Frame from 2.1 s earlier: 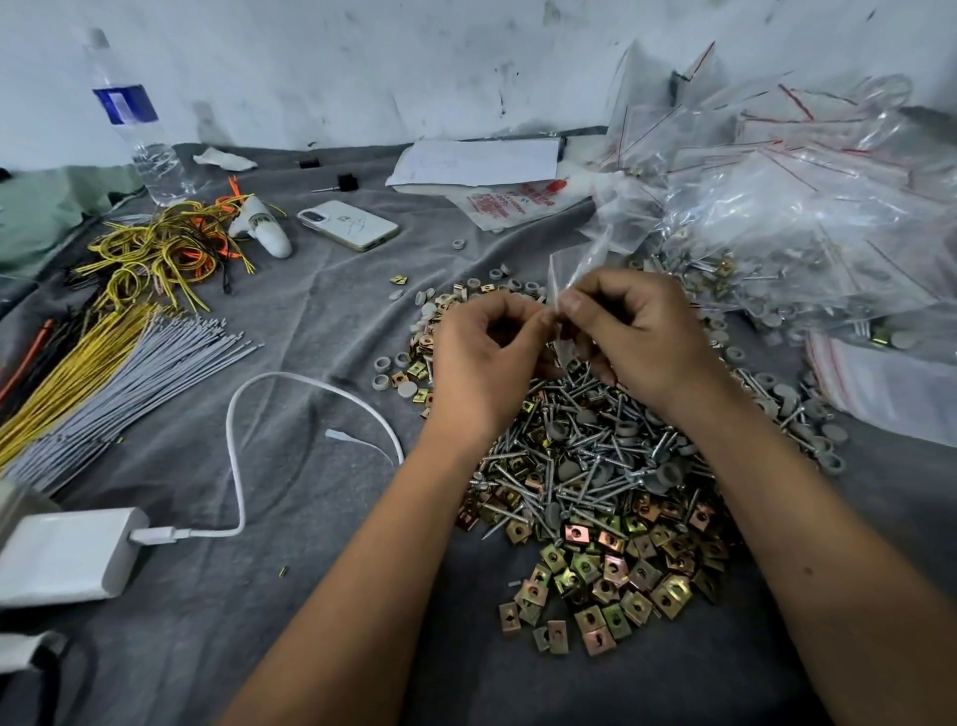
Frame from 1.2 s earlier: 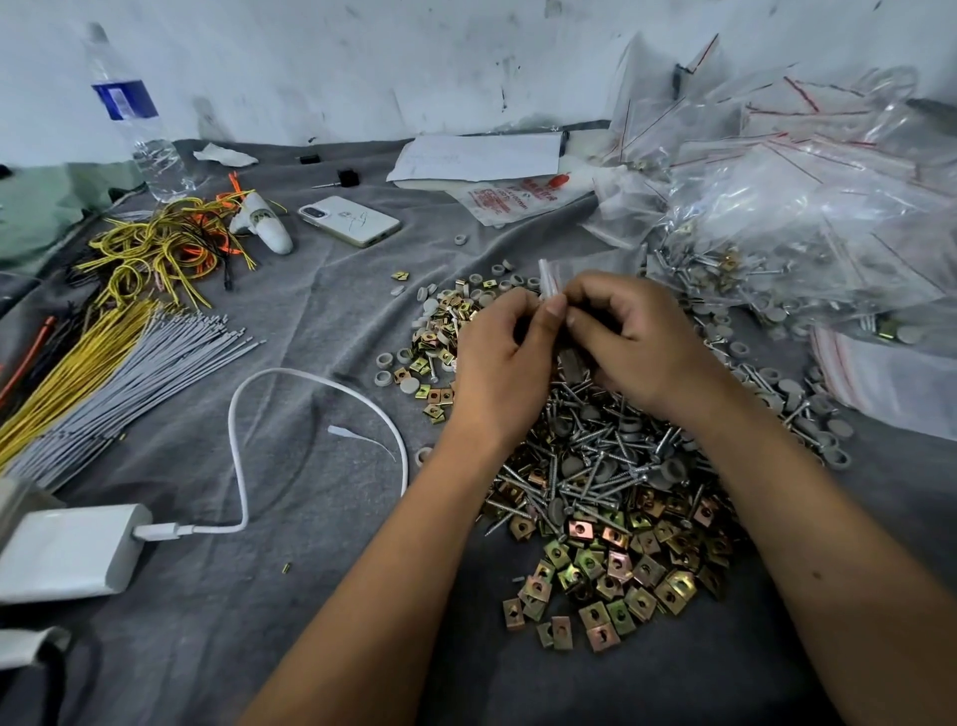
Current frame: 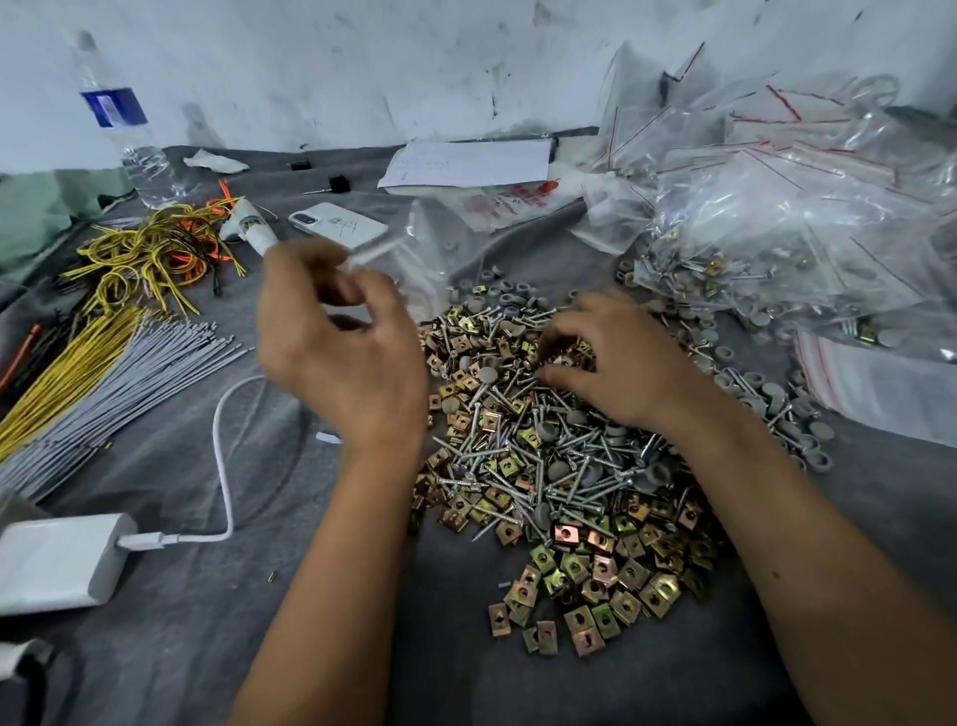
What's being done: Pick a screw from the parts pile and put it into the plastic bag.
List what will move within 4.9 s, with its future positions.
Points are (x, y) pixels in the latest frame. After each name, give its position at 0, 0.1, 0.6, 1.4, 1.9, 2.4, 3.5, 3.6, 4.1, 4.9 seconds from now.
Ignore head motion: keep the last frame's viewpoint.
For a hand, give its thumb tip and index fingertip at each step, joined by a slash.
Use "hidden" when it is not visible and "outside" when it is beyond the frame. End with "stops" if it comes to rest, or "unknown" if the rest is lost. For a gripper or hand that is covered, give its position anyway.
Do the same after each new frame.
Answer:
small clear zip bag: (416, 262) (408, 276) (503, 345) (491, 336) (508, 344) (511, 343) (503, 336) (510, 336) (523, 338) (496, 333)
left hand: (347, 281)/(346, 266) (357, 270)/(356, 263) (490, 339)/(493, 332) (468, 321)/(452, 322) (483, 333)/(474, 334) (492, 319)/(488, 343) (482, 311)/(480, 334) (491, 312)/(488, 335) (520, 323)/(514, 344) (473, 308)/(470, 334)
right hand: (531, 372)/(542, 355) (529, 384)/(538, 364) (534, 330)/(525, 314) (544, 331)/(554, 324) (537, 371)/(549, 370) (529, 328)/(535, 317) (541, 323)/(539, 314) (538, 327)/(534, 313) (533, 342)/(537, 326) (524, 403)/(527, 387)

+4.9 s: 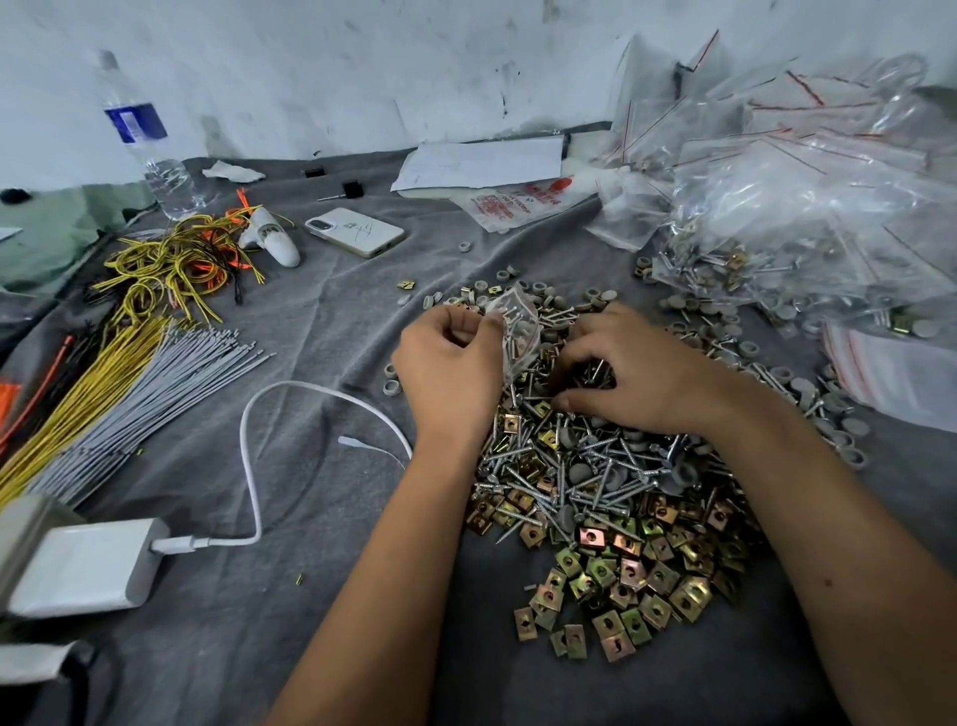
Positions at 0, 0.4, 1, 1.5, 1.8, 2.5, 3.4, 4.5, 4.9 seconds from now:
small clear zip bag: (514, 334) (514, 332) (520, 335) (533, 335) (507, 326) (503, 326) (540, 339) (524, 346) (477, 329)
left hand: (490, 309)/(489, 335) (493, 308)/(489, 334) (496, 308)/(494, 336) (512, 313)/(509, 339) (483, 305)/(483, 331) (479, 304)/(478, 331) (515, 314)/(509, 343) (503, 325)/(502, 344) (458, 307)/(458, 321)
right hand: (545, 404)/(547, 387) (534, 403)/(546, 390) (553, 327)/(551, 316) (556, 324)/(567, 309) (513, 447)/(545, 423) (527, 452)/(549, 436) (560, 318)/(559, 298) (533, 329)/(534, 311) (527, 344)/(528, 326)

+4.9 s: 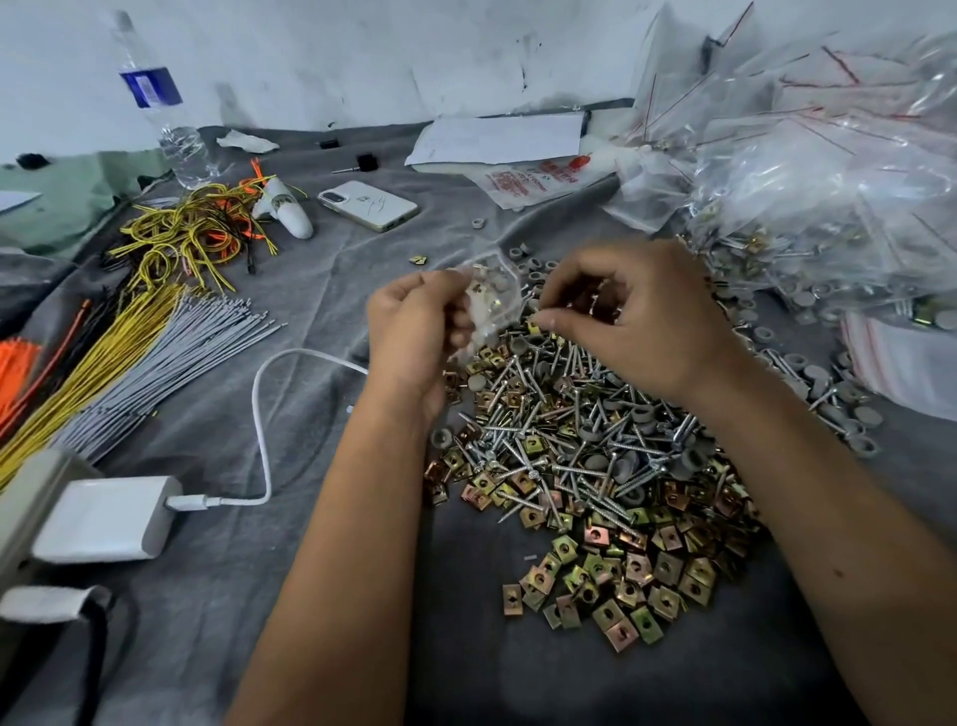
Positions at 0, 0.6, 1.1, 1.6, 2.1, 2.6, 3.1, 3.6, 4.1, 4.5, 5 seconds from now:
small clear zip bag: (487, 304) (447, 293) (519, 319) (514, 313) (512, 308) (511, 308) (523, 310) (514, 308) (514, 310) (522, 316) (524, 311)
silver screw: hidden hidden hidden hidden hidden hidden (541, 313) (555, 251) hidden hidden hidden
left hand: (469, 282)/(469, 295) (427, 275)/(415, 287) (509, 301)/(504, 323) (496, 295)/(491, 309) (494, 294)/(486, 310) (491, 294)/(487, 310) (500, 296)/(493, 313) (493, 293)/(488, 311) (496, 294)/(490, 313) (505, 297)/(501, 313) (505, 296)/(499, 312)
right hand: (537, 320)/(539, 302) (437, 433)/(445, 422) (526, 323)/(536, 306) (563, 430)/(556, 419) (555, 464)/(566, 442) (564, 355)/(571, 358) (552, 326)/(557, 322) (559, 270)/(567, 268) (579, 437)/(581, 417) (527, 320)/(534, 303) (583, 444)/(576, 430)

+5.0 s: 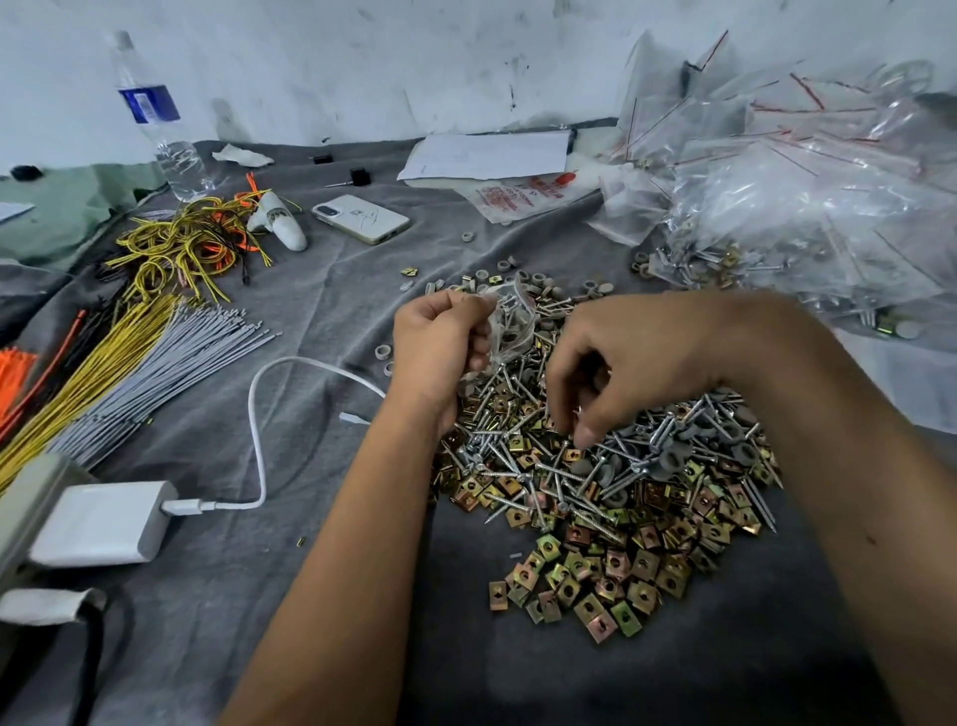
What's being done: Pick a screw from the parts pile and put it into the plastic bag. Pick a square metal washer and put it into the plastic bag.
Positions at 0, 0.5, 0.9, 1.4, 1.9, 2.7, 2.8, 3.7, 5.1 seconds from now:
small clear zip bag: (510, 320) (510, 324) (511, 327) (466, 306) (467, 307) (461, 305) (459, 305) (476, 309) (514, 322)
silver screw: hidden hidden hidden hidden hidden hidden hidden (517, 324) (563, 272)
left hand: (492, 307)/(486, 322) (493, 307)/(485, 326) (498, 306)/(491, 325) (451, 290)/(444, 311) (450, 290)/(445, 311) (446, 286)/(437, 309) (442, 286)/(431, 307) (458, 294)/(451, 311) (499, 306)/(494, 322)
right hand: (565, 446)/(558, 433) (558, 456)/(564, 451) (517, 307)/(525, 295) (492, 411)/(492, 395) (502, 349)/(506, 349) (485, 389)/(464, 369) (477, 406)/(446, 393) (508, 347)/(498, 329) (549, 281)/(535, 289)

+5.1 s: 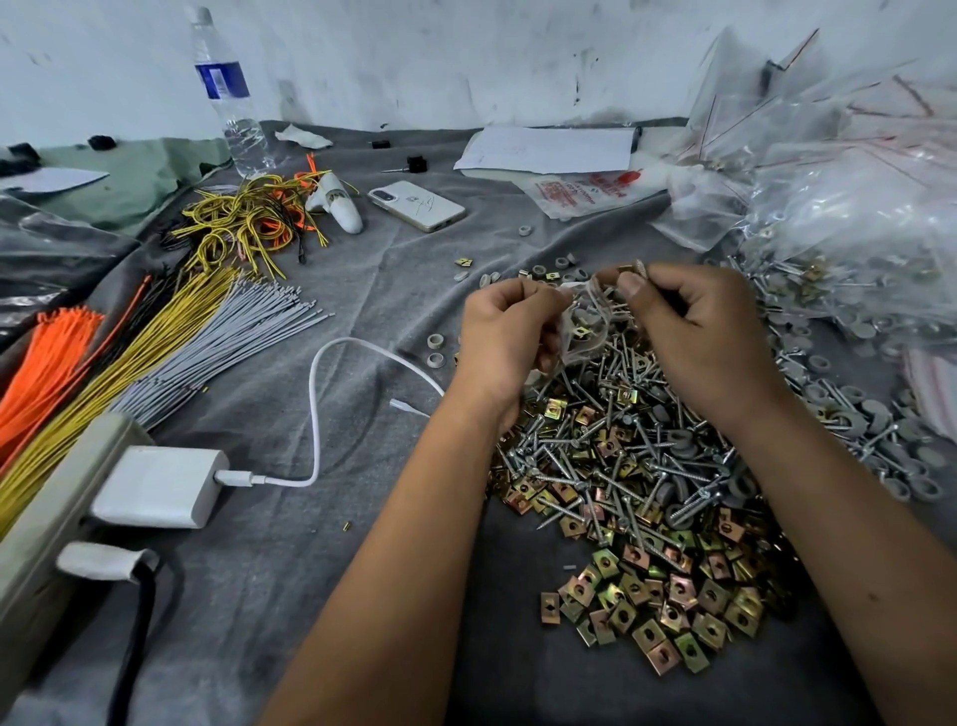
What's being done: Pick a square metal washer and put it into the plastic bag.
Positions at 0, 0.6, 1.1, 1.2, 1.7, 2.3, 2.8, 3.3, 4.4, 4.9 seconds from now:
small clear zip bag: (580, 320) (582, 321) (516, 298) (515, 297) (519, 300) (562, 312) (541, 311) (548, 312) (577, 336) (552, 314)
silver screw: (640, 271) (623, 283) hidden hidden hidden hidden hidden hidden hidden hidden
left hand: (564, 303)/(560, 319) (559, 302)/(556, 318) (497, 278)/(490, 300) (497, 277)/(487, 299) (499, 281)/(492, 303) (521, 298)/(522, 283) (504, 296)/(505, 290) (511, 297)/(515, 290) (560, 292)/(554, 308) (516, 275)/(517, 303)
right hand: (625, 279)/(606, 288) (607, 291)/(600, 255) (578, 350)/(578, 306) (551, 386)/(536, 360) (520, 419)/(525, 404) (628, 306)/(608, 285) (607, 406)/(615, 390) (607, 356)/(593, 339) (587, 329)/(591, 320) (625, 333)/(628, 317)

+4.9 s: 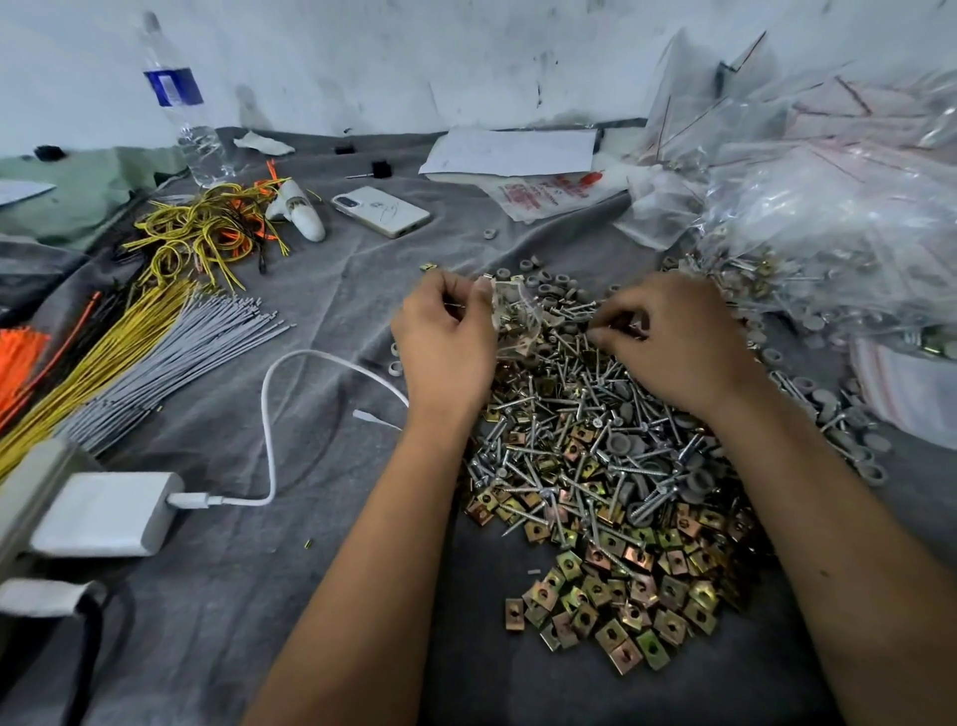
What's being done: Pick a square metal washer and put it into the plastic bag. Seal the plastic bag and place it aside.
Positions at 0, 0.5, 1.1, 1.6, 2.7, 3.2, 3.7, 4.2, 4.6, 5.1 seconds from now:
small clear zip bag: (513, 317) (515, 317) (516, 316) (524, 318) (492, 301) (528, 324) (531, 318) (534, 318) (580, 302) (597, 298)
left hand: (475, 281)/(478, 308) (481, 276)/(483, 305) (481, 276)/(484, 302) (491, 275)/(492, 303) (444, 267)/(451, 295) (494, 283)/(497, 309) (492, 279)/(502, 302) (464, 265)/(483, 283) (465, 245)/(530, 282) (528, 283)/(572, 299)
right hand: (586, 334)/(589, 318) (587, 308)/(587, 299) (607, 314)/(603, 303) (610, 317)/(613, 310) (560, 349)/(580, 327) (564, 316)/(568, 304) (549, 299)/(554, 275) (562, 277)/(557, 270) (598, 211)/(591, 216) (625, 192)/(623, 198)

